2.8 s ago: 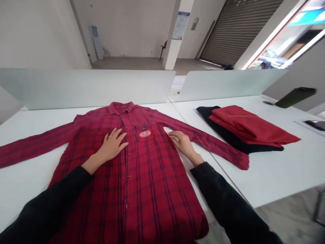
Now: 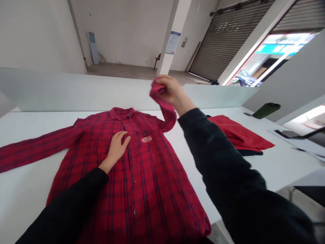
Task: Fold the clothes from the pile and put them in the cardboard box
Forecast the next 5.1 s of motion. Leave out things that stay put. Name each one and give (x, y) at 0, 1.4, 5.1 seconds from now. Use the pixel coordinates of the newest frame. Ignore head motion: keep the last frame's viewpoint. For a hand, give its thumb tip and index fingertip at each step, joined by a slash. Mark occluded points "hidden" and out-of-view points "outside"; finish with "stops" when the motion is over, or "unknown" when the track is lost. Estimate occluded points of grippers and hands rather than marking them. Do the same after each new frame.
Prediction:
left hand: (128, 136)/(127, 132) (118, 133)/(118, 142) outside
right hand: (147, 82)/(149, 78) (163, 133)/(160, 130) (161, 134)/(161, 136)

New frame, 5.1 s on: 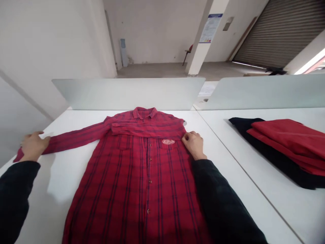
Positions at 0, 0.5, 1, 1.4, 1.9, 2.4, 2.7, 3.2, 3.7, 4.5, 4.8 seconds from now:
red plaid shirt: (142, 173) (146, 172) (148, 173) (149, 174) (150, 172) (153, 172) (150, 169) (146, 163) (149, 168) (153, 168) (153, 168)
left hand: (50, 134)/(44, 133) (30, 149)/(20, 160) unknown
right hand: (185, 137)/(184, 138) (155, 141)/(155, 141) (136, 134)/(137, 133) (155, 117)/(159, 119) (173, 118)/(176, 117) (179, 125)/(181, 118) (153, 117)/(152, 116) (115, 115)/(115, 116) (141, 114)/(140, 114) (176, 124)/(176, 122) (178, 118)/(179, 114)

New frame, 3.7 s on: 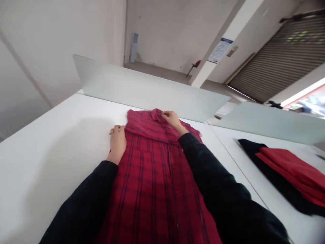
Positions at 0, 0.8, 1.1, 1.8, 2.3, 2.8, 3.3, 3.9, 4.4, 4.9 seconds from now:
red plaid shirt: (160, 173) (159, 172) (159, 172) (163, 174) (165, 173) (161, 174) (164, 179) (164, 179) (164, 181) (164, 187)
left hand: (121, 134)/(125, 128) (122, 132)/(126, 125) (123, 133)/(126, 127) (125, 133)/(130, 126) (130, 135)/(132, 131) (141, 131)/(143, 130) (137, 140)/(142, 133) outside outside outside
right hand: (163, 115)/(161, 115) (195, 134)/(195, 131) (199, 128)/(199, 124) (187, 129)/(183, 124) (157, 135)/(155, 130) (173, 139)/(166, 133) (202, 159)/(197, 149) outside outside outside

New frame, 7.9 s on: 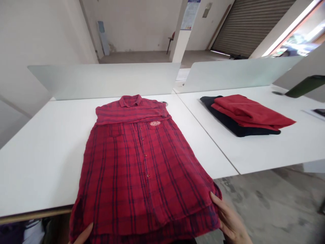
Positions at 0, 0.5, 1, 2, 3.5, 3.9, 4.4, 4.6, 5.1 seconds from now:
red plaid shirt: (141, 163) (142, 161) (132, 127) (131, 116) (138, 146) stops
right hand: (206, 194)/(202, 191) (207, 190)/(201, 188) (191, 118)/(190, 121) (174, 121)/(177, 125) (166, 133)/(165, 125) (185, 139)/(184, 137) (177, 126)/(176, 122) (176, 128)/(174, 126) (177, 131)/(176, 127)

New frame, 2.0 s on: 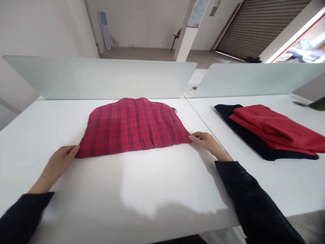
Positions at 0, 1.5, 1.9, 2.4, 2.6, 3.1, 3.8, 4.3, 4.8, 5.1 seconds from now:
red plaid shirt: (135, 127) (141, 169) (141, 174) (141, 174) (141, 176) (143, 175) (143, 183) (116, 234) (100, 191) (108, 185)
left hand: (79, 146)/(79, 148) (101, 158)/(96, 146) (124, 214)/(122, 184) (166, 235)/(160, 201) (167, 236)/(160, 201) (158, 174)/(151, 155) (164, 229)/(157, 193) outside/(150, 216) (83, 234)/(99, 219) (74, 218)/(80, 210)
right hand: (188, 136)/(190, 140) (176, 149)/(175, 138) (204, 163)/(200, 157) (192, 143)/(190, 137) (190, 146)/(188, 143) (192, 150)/(189, 143) (201, 168)/(194, 160) (160, 152)/(156, 142) (114, 191)/(108, 185) (125, 209)/(117, 202)

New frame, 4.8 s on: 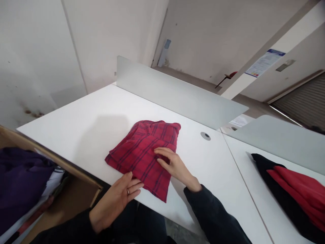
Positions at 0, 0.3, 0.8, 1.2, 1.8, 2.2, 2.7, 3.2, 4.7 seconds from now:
red plaid shirt: (147, 155) (148, 156) (146, 171) (159, 170) (170, 169) (162, 173) (165, 174) (160, 173) (154, 194)
left hand: (131, 172)/(135, 173) (129, 159)/(130, 159) (111, 176)/(115, 174) (137, 157)/(136, 152) (140, 182)/(134, 164) (135, 184)/(130, 166) (144, 148)/(142, 137) (137, 155)/(134, 143) (130, 193)/(118, 163)
right hand: (156, 160)/(152, 155) (157, 177)/(152, 170) (184, 141)/(183, 136) (197, 161)/(197, 162) (218, 178)/(214, 184) (230, 186)/(219, 174) (188, 154)/(184, 149) (202, 157)/(201, 157) (177, 185)/(174, 167)

